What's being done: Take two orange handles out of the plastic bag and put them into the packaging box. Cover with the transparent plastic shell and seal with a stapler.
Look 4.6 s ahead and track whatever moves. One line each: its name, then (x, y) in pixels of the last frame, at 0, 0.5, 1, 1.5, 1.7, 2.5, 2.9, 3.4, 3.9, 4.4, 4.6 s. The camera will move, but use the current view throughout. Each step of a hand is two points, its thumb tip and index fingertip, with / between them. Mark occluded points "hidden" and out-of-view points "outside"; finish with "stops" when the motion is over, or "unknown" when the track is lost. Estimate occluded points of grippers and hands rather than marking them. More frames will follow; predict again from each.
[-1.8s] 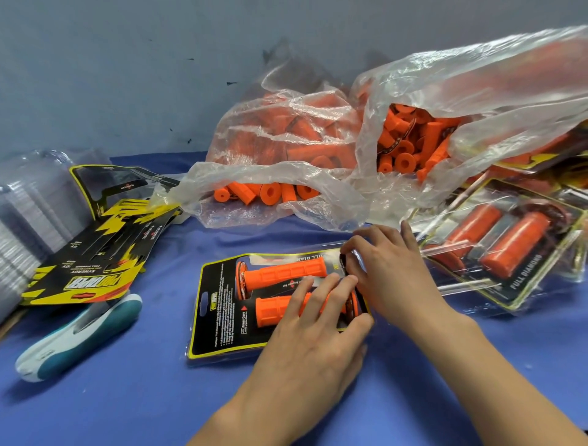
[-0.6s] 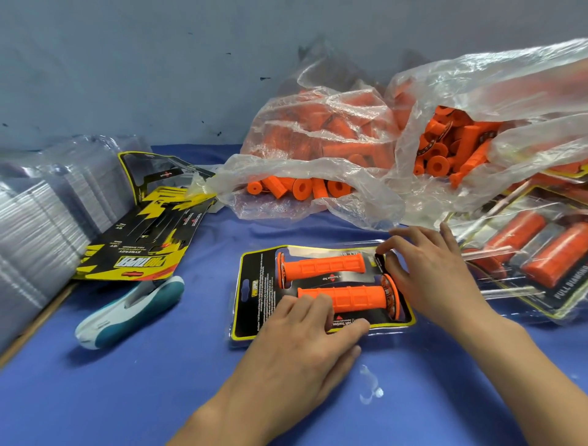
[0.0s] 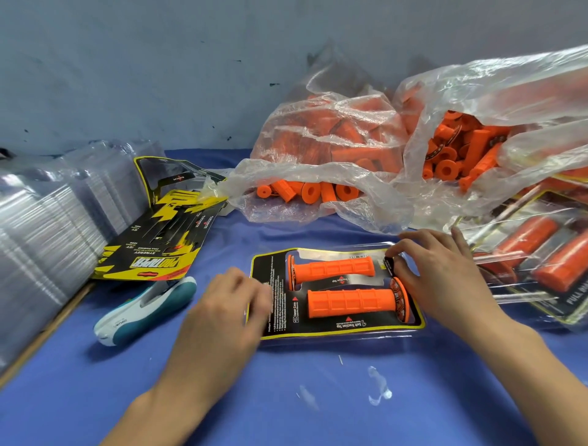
clear blister pack with printed card and two orange handles: (335, 292) (332, 295) (305, 285) (307, 286) (308, 286) (308, 280) (304, 279) (301, 281) (299, 281) (325, 278) (315, 277)
left hand: (268, 288)/(263, 308) (242, 284)/(245, 307) (223, 279)/(219, 305) (222, 279)/(217, 304) (223, 279)/(218, 303) (229, 277)/(226, 302) (206, 260)/(213, 274) (331, 310)/(330, 310) (347, 315)/(350, 312) (304, 306)/(294, 308) (282, 309)/(272, 311)
right hand: (397, 264)/(393, 260) (401, 251)/(395, 249) (527, 244)/(545, 228) (581, 189)/outside (568, 165)/outside (340, 316)/(323, 299) (365, 313)/(345, 304) (363, 308)/(349, 304) (362, 307)/(366, 316) (397, 288)/(403, 295) (399, 281)/(409, 285)

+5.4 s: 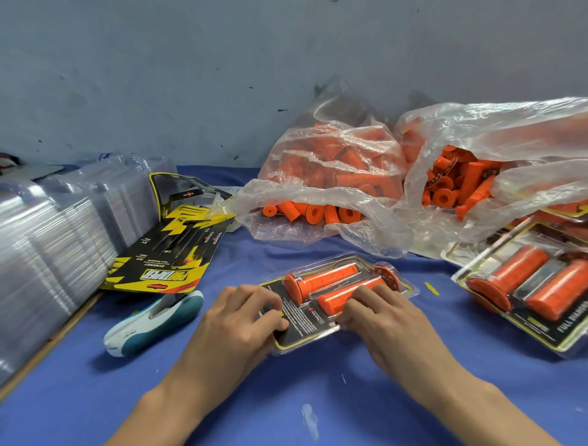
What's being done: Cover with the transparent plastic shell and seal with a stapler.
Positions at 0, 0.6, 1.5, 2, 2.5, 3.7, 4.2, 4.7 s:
clear blister pack with printed card and two orange handles: (326, 299) (329, 307) (315, 297) (324, 296) (334, 300) (382, 316) stops
left hand: (273, 333)/(274, 325) (278, 331)/(279, 330) (325, 337)/(321, 342) (316, 325)/(317, 331) (316, 320)/(313, 323) (316, 343)/(322, 344) (310, 338)/(317, 340) (292, 308)/(298, 309)
right hand: (353, 323)/(348, 325) (333, 338)/(328, 346) (338, 359)/(340, 357) (396, 343)/(370, 342) (399, 341)/(389, 339) (355, 355)/(356, 358) (344, 369)/(350, 367) (340, 375)/(346, 372)

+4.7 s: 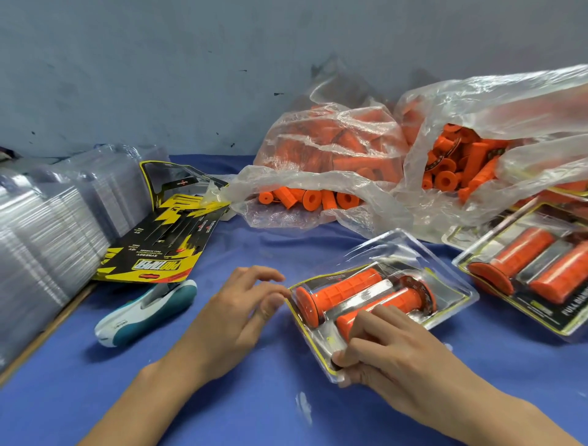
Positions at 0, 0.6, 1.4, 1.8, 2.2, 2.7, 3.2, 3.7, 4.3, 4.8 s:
clear blister pack with printed card and two orange handles: (379, 303) (322, 277) (324, 276) (320, 272) (319, 273) (317, 273) (316, 273) (316, 275) stops
left hand: (284, 296)/(292, 296) (290, 323)/(285, 325) (321, 305)/(324, 317) (334, 301)/(340, 317) (326, 319)/(326, 311) (323, 303)/(321, 307) (320, 310)/(314, 311) (309, 303)/(308, 305) (324, 316)/(321, 314) (321, 312)/(317, 314)
right hand: (334, 362)/(341, 360) (429, 331)/(383, 323) (390, 318)/(377, 325) (356, 313)/(364, 321) (362, 309)/(367, 318) (356, 313)/(355, 312) (355, 320)/(373, 321) (356, 324)/(366, 314) (356, 329)/(368, 317) (376, 311)/(376, 307)

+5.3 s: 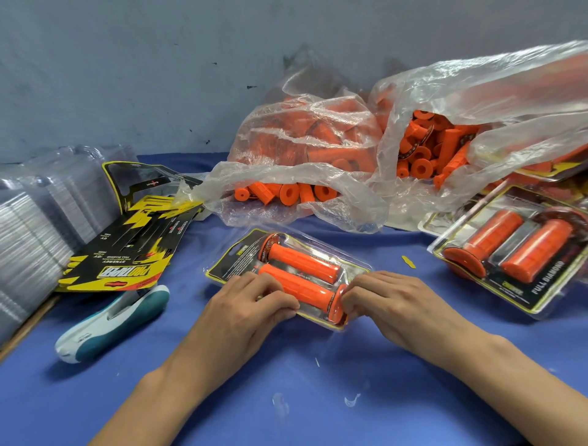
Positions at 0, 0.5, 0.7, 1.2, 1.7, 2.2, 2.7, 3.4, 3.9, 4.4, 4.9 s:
clear blister pack with printed card and two orange handles: (289, 276) (290, 272) (287, 269) (286, 271) (286, 271) (288, 272) (289, 273) (290, 275) (297, 264) (305, 271) (320, 282)
teal and white stapler: (113, 323) (113, 323) (113, 323) (120, 321) (211, 366) (269, 343) (279, 342) (278, 349) (185, 315) (136, 308) (136, 308)
left hand: (291, 305)/(291, 305) (295, 301)/(294, 305) (298, 300)/(295, 303) (156, 321)/(114, 305) (252, 317)/(253, 377) (297, 296)/(309, 331) (305, 296)/(318, 331) (305, 299)/(317, 328) (223, 294)/(193, 309) (235, 281)/(218, 260) (273, 289)/(247, 285)
right hand: (361, 302)/(355, 310) (320, 332)/(318, 305) (314, 310)/(316, 306) (315, 311)/(317, 310) (315, 313)/(317, 312) (312, 314)/(316, 311) (311, 320)/(330, 317) (309, 316)/(302, 287) (331, 301)/(321, 293) (351, 304)/(345, 306) (332, 312)/(313, 306)

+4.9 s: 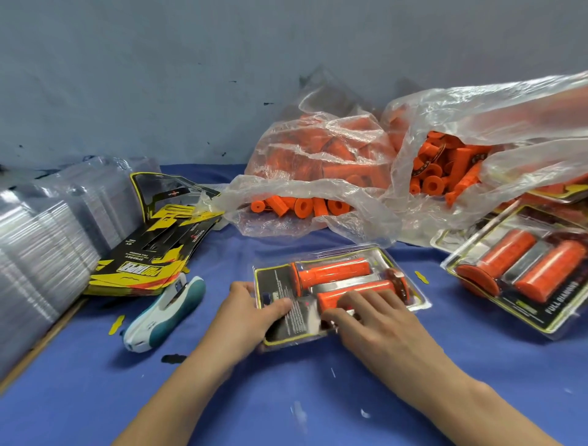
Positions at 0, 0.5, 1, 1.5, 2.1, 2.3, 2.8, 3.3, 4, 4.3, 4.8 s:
clear blister pack with printed card and two orange handles: (335, 294) (329, 304) (325, 308) (307, 305) (294, 291) (295, 295) (297, 299) (308, 295) (297, 286) stops
teal and white stapler: (165, 313) (165, 313) (165, 313) (165, 313) (165, 313) (165, 313) (165, 313) (165, 313) (165, 313) (184, 295) (191, 298)
left hand: (290, 299)/(264, 295) (271, 303)/(266, 308) (271, 308)/(274, 321) (265, 323)/(266, 340) (286, 327)/(297, 345) (263, 313)/(267, 331) (242, 283)/(249, 296) (239, 267)/(249, 280) (289, 328)/(289, 344) (199, 278)/(183, 282) (209, 271)/(199, 264)
right hand: (348, 324)/(329, 318) (344, 339)/(326, 339) (338, 339)/(320, 324) (356, 325)/(336, 319) (315, 355)/(298, 350) (311, 358)/(295, 358) (329, 361)/(301, 371) (361, 346)/(326, 353) (317, 344)/(302, 326) (322, 344)/(303, 329) (331, 330)/(307, 328)

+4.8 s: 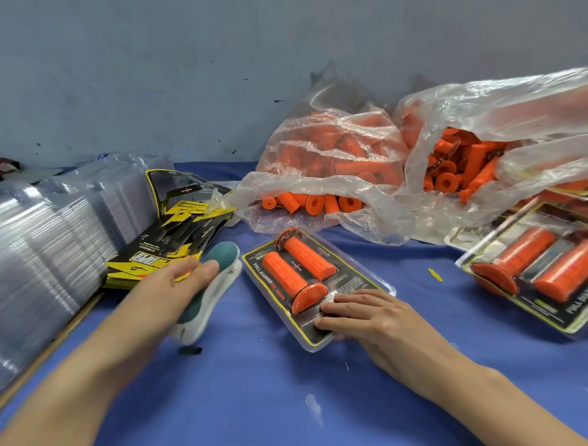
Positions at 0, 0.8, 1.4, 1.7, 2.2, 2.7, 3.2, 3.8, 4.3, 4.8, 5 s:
clear blister pack with printed card and two orange handles: (312, 283) (314, 285) (316, 285) (316, 286) (316, 285) (317, 286) (300, 227) (301, 265) (308, 303) (320, 272) (385, 214)
teal and white stapler: (208, 292) (273, 349) (280, 350) (281, 351) (267, 350) (209, 293) (176, 307) stops
left hand: (225, 266)/(214, 259) (298, 300)/(304, 352) (313, 313)/(314, 352) (312, 311)/(314, 354) (296, 308)/(296, 355) (222, 309)/(199, 276) (256, 239)/(261, 252) (245, 240)/(280, 252) (249, 242)/(258, 256) (258, 256)/(280, 257) (336, 273)/(346, 281)
right hand: (345, 326)/(320, 324) (341, 320)/(320, 328) (327, 338)/(331, 322) (329, 332)/(311, 300) (327, 338)/(311, 296) (333, 318)/(321, 321) (385, 171)/(417, 122) (352, 239)/(322, 274) (350, 255)/(327, 290) (359, 257)/(362, 281) (439, 219)/(418, 241)

